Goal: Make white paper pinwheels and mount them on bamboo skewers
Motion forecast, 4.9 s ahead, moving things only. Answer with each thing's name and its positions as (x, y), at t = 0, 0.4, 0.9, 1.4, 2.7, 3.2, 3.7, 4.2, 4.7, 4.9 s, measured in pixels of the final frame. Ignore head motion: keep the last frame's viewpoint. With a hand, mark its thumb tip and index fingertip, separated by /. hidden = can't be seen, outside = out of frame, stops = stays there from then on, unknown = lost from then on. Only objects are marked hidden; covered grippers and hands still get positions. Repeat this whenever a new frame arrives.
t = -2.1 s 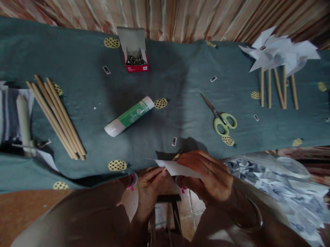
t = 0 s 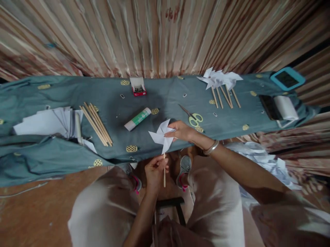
white paper pinwheel on a bamboo stick: (164, 138) (164, 139) (165, 139) (164, 139) (164, 139) (163, 139) (164, 139) (164, 139) (163, 135) (164, 126)
left hand: (168, 159)/(165, 157) (170, 160)/(166, 158) (173, 160)/(172, 158) (173, 156)/(174, 159) (172, 156)/(173, 160) (168, 158)/(168, 160) (174, 156)/(176, 162) (177, 155)/(179, 160) (176, 153)/(177, 156) (176, 144)/(176, 148)
right hand: (163, 138)/(164, 137) (163, 138)/(163, 136) (162, 141)/(164, 137) (162, 141)/(163, 138) (161, 142)/(163, 137) (160, 141)/(162, 137) (160, 141)/(162, 138) (159, 142)/(162, 138) (162, 126)/(164, 130) (174, 111)/(171, 119)

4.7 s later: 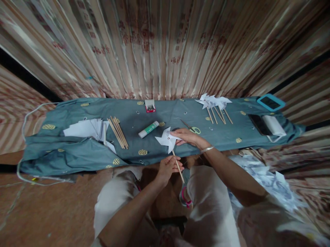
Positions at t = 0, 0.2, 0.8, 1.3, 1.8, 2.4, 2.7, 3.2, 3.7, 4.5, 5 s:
white paper pinwheel on a bamboo stick: (169, 141) (170, 134) (167, 123) (163, 121) (163, 122) (168, 125) (170, 125) (169, 125) (168, 124) (167, 124) (171, 125)
left hand: (178, 154)/(179, 159) (179, 147)/(179, 152) (178, 136)/(177, 140) (174, 135)/(173, 139) (174, 136)/(173, 140) (177, 139)/(176, 143) (178, 140)/(177, 144) (177, 139)/(176, 143) (177, 139)/(176, 142) (176, 138)/(175, 142) (179, 141)/(178, 144)
right hand: (169, 133)/(170, 138) (177, 123)/(175, 129) (178, 124)/(179, 126) (171, 128)/(172, 130) (167, 132)/(168, 134) (182, 120)/(180, 125) (179, 122)/(179, 125) (177, 125)/(178, 127) (174, 128)/(176, 131) (169, 133)/(172, 135) (184, 119)/(183, 123)

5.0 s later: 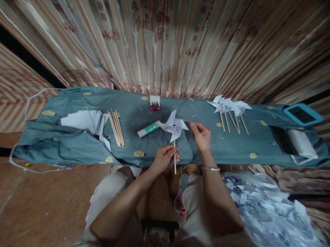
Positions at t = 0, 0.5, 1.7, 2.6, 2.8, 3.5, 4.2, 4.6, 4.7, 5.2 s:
right hand: (190, 123)/(189, 126) (184, 126)/(185, 129) (173, 136)/(177, 140) (191, 123)/(191, 126) (189, 124)/(189, 127) (183, 129)/(184, 133) (177, 135)/(179, 139) (175, 137)/(178, 142) (174, 137)/(177, 143) (174, 141)/(176, 143)

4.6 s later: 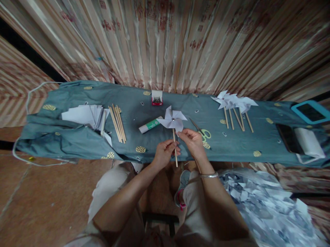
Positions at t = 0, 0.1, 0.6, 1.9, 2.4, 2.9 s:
white paper pinwheel on a bamboo stick: (173, 121) (173, 121) (176, 120) (225, 98) (222, 98) (220, 99)
left hand: (181, 142)/(179, 145) (181, 142)/(179, 145) (182, 140)/(182, 143) (187, 141)/(186, 142) stops
right hand: (177, 133)/(180, 138) (176, 133)/(180, 140) (177, 137)/(178, 140) (220, 105)/(223, 108) stops

